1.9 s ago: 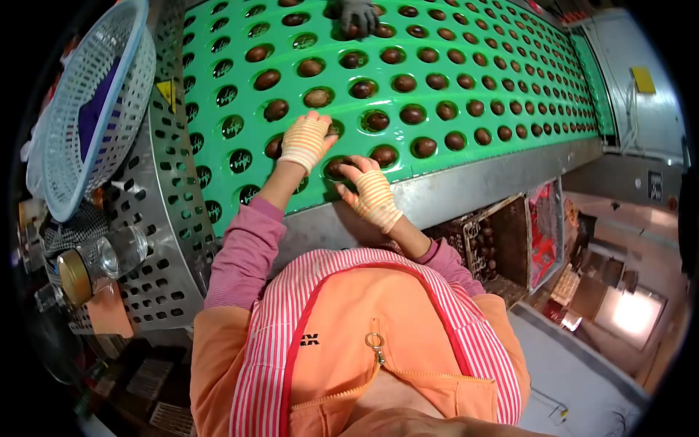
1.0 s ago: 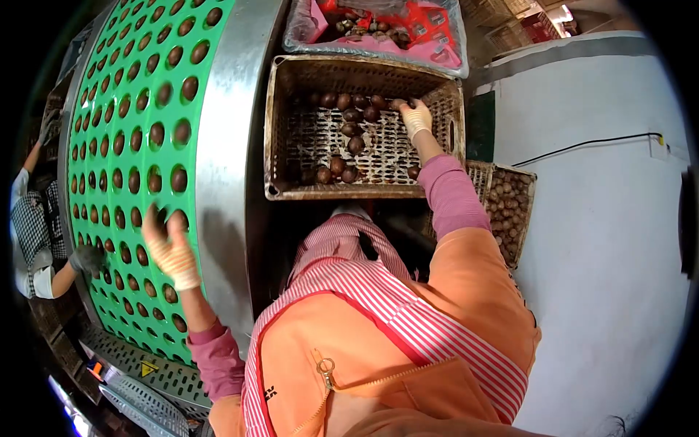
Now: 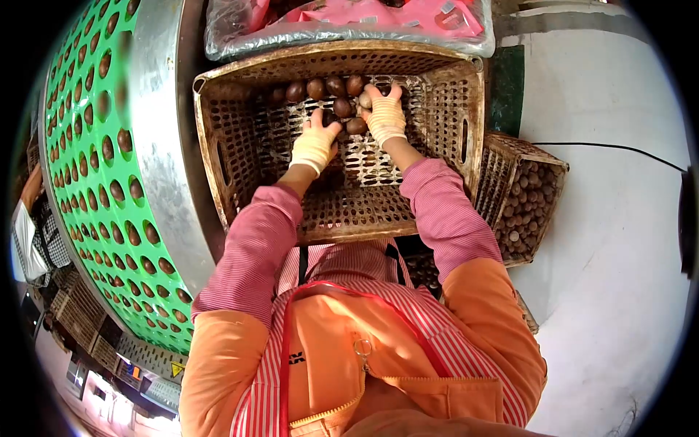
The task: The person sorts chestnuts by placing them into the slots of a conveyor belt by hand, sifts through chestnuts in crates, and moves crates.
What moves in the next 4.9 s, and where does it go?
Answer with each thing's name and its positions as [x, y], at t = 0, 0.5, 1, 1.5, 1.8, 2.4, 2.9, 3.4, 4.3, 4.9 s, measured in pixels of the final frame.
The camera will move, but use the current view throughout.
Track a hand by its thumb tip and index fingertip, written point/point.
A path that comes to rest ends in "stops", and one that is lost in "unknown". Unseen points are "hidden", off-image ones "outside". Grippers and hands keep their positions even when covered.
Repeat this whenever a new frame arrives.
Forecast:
handful of brown chestnuts: [328, 129] [349, 167] [296, 175] [198, 359] [196, 353] [177, 354] hidden hidden hidden hidden
handful of brown chestnuts: [374, 98] [372, 99] [368, 96] [168, 292] [186, 343] [206, 341] [220, 357] [225, 362] hidden hidden
left hand: [331, 147]/[337, 126] [334, 186]/[347, 187] [312, 208]/[299, 161] [194, 358]/[191, 355] [199, 353]/[192, 356] [175, 359]/[175, 358] [236, 382]/[230, 382] [242, 378]/[237, 378] [209, 330]/[203, 330] [213, 261]/[190, 240]
right hand: [360, 100]/[388, 81] [360, 105]/[385, 81] [357, 101]/[366, 84] [150, 302]/[150, 278] [198, 351]/[181, 342] [205, 341]/[199, 340] [222, 359]/[215, 361] [236, 363]/[216, 365] [206, 313]/[197, 307] [355, 127]/[336, 99]

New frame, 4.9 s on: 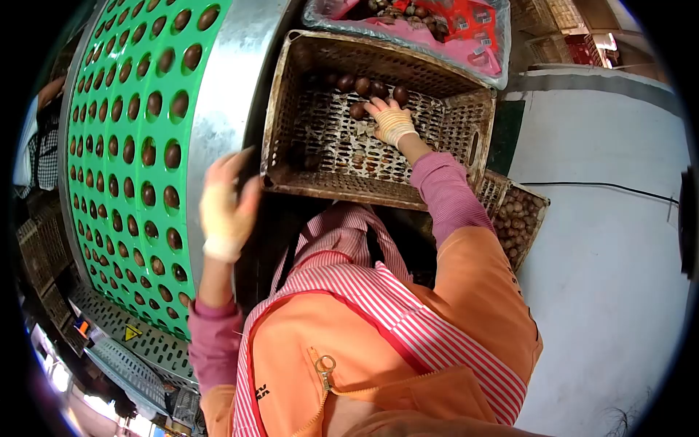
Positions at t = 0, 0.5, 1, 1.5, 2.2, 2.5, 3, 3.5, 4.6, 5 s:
handful of brown chestnuts: [347, 84] [363, 91] [350, 111] [322, 112] [189, 290] [189, 286] [181, 299] [172, 318] hidden hidden
handful of brown chestnuts: [367, 108] [386, 113] [376, 127] [376, 114] [190, 219] [186, 260] [192, 226] [187, 233] [198, 276] [170, 286]
left hand: [254, 182]/[243, 154] [367, 119]/[381, 92] [353, 128]/[360, 110] [330, 133]/[325, 107] [184, 322]/[177, 292] [181, 310]/[178, 296] [173, 318]/[166, 301] [170, 319]/[166, 324] [141, 301]/[136, 297] [150, 308]/[143, 305]
right hand: [379, 131]/[370, 105] [392, 136]/[376, 117] [380, 142]/[373, 123] [367, 120]/[373, 103] [171, 226]/[174, 205] [165, 266]/[178, 251] [171, 213]/[178, 219] [170, 217]/[176, 227] [187, 272]/[195, 268] [172, 298]/[170, 286]

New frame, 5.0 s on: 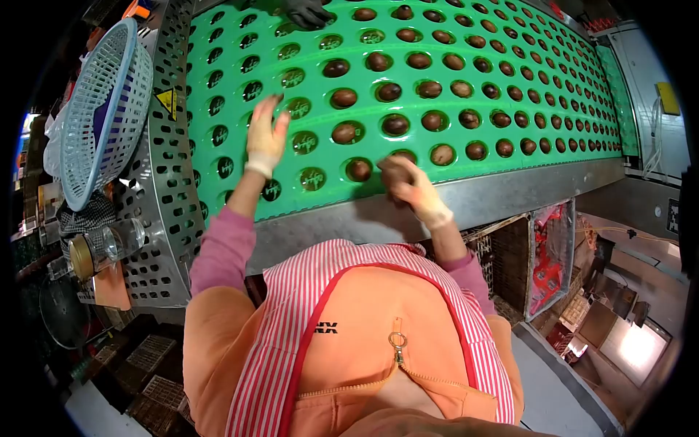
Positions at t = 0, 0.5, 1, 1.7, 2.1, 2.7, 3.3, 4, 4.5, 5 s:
handful of brown chestnuts: [398, 177] [354, 99] [353, 66] hidden hidden hidden hidden hidden hidden hidden
few brown chestnuts: hidden hidden hidden hidden [482, 287] [466, 242] [451, 259] [393, 161] [341, 128] hidden
left hand: [286, 114]/[277, 96] [306, 220]/[302, 199] [297, 219]/[292, 198] [379, 101]/[380, 91] [405, 127]/[413, 108] [352, 240]/[357, 220] [351, 237]/[357, 218] [346, 244]/[347, 221] [311, 238]/[303, 216] [311, 236]/[306, 214]
right hand: [387, 184]/[379, 168] [345, 115]/[353, 91] [352, 86]/[355, 58] [474, 264]/[478, 260] [484, 291]/[490, 292] [457, 241]/[470, 235] [443, 260]/[456, 255] [384, 177]/[391, 160] [332, 147]/[334, 122] [449, 168]/[459, 154]

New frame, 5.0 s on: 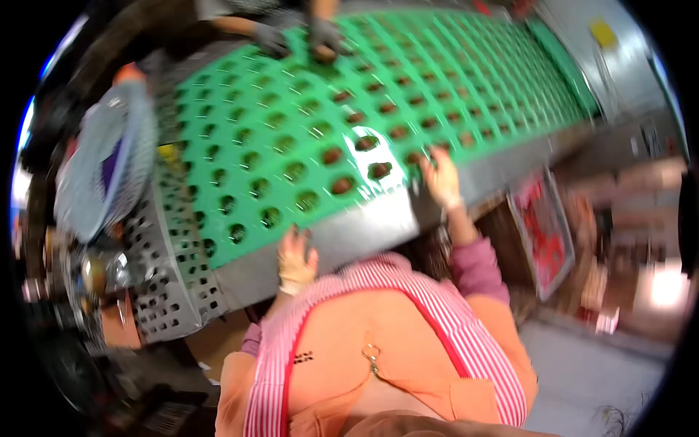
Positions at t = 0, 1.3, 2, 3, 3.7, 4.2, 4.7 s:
brown perforated plastic crate: [481, 243] [481, 243] [481, 243] [481, 243] [481, 243] [481, 243] [489, 259]
few brown chestnuts: hidden [436, 244] [499, 234] [281, 99] hidden hidden hidden
left hand: [316, 251]/[308, 231] [374, 237]/[373, 218] [368, 243]/[366, 223] [256, 268]/[249, 259] [259, 269]/[250, 257] [363, 278]/[360, 265] [478, 259]/[450, 249]
right hand: [424, 162]/[430, 149] [439, 257]/[432, 248] [496, 221]/[502, 220] [286, 109]/[272, 104] [384, 176]/[379, 163] [522, 237]/[543, 231] [507, 318]/[507, 313]

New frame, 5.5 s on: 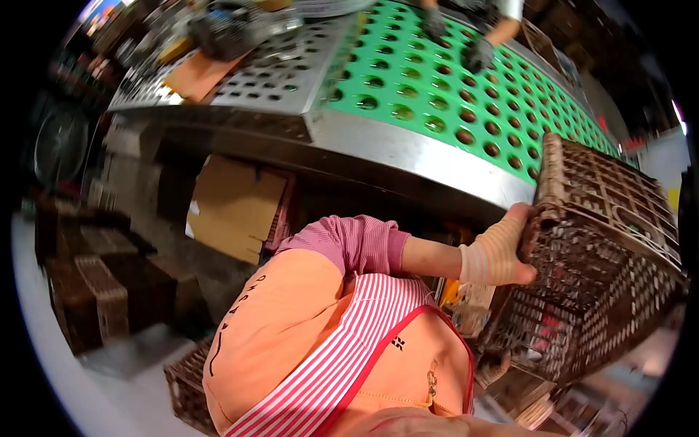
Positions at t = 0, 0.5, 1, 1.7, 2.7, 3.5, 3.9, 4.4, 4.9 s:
brown perforated plastic crate: [584, 268] [481, 57] [214, 235] [170, 272] [149, 253] [163, 218] stops
left hand: [525, 274]/[537, 209] [313, 207]/[322, 180] outside [200, 307]/[203, 307] [134, 272]/[136, 276] [217, 238]/[221, 236] [288, 288]/[285, 289] [367, 316]/[366, 316] [357, 329]/[363, 334]
right hand: [507, 355]/[506, 339] [559, 187]/[555, 159] [278, 166]/[252, 146] [196, 249]/[193, 242] [165, 108]/[152, 92] [166, 107]/[151, 93] [166, 109]/[156, 92] [188, 218]/[174, 216] [240, 306]/[233, 301]

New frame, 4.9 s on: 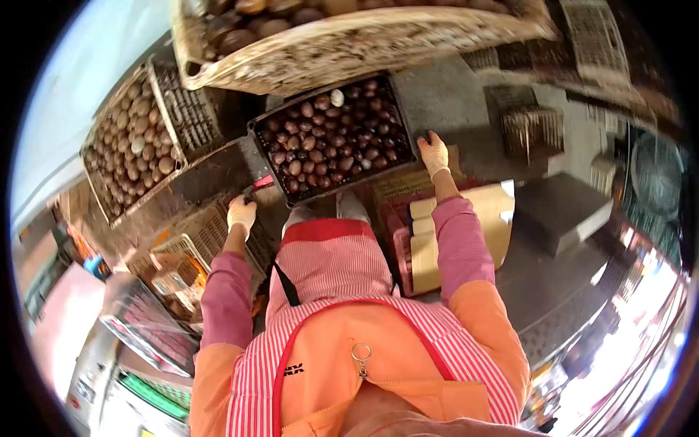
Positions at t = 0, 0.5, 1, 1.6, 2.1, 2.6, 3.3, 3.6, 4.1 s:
black crate of dark chestnuts: [333, 137] [336, 138] [307, 173] [219, 330] [185, 346] [178, 340] stops
left hand: [252, 204]/[242, 194] [273, 151]/[266, 155] [239, 197]/[245, 207] [207, 369]/[215, 371] [209, 383]/[212, 384] [212, 378]/[219, 375] [192, 370]/[191, 367] [203, 379]/[193, 371] [206, 384]/[198, 375]
right hand: [419, 140]/[430, 133] [393, 106]/[403, 108] [366, 135]/[375, 135] [189, 295]/[193, 288] [128, 314]/[131, 301] [123, 308]/[124, 300] [148, 349]/[133, 339] [160, 351]/[146, 332] [165, 345]/[148, 335]

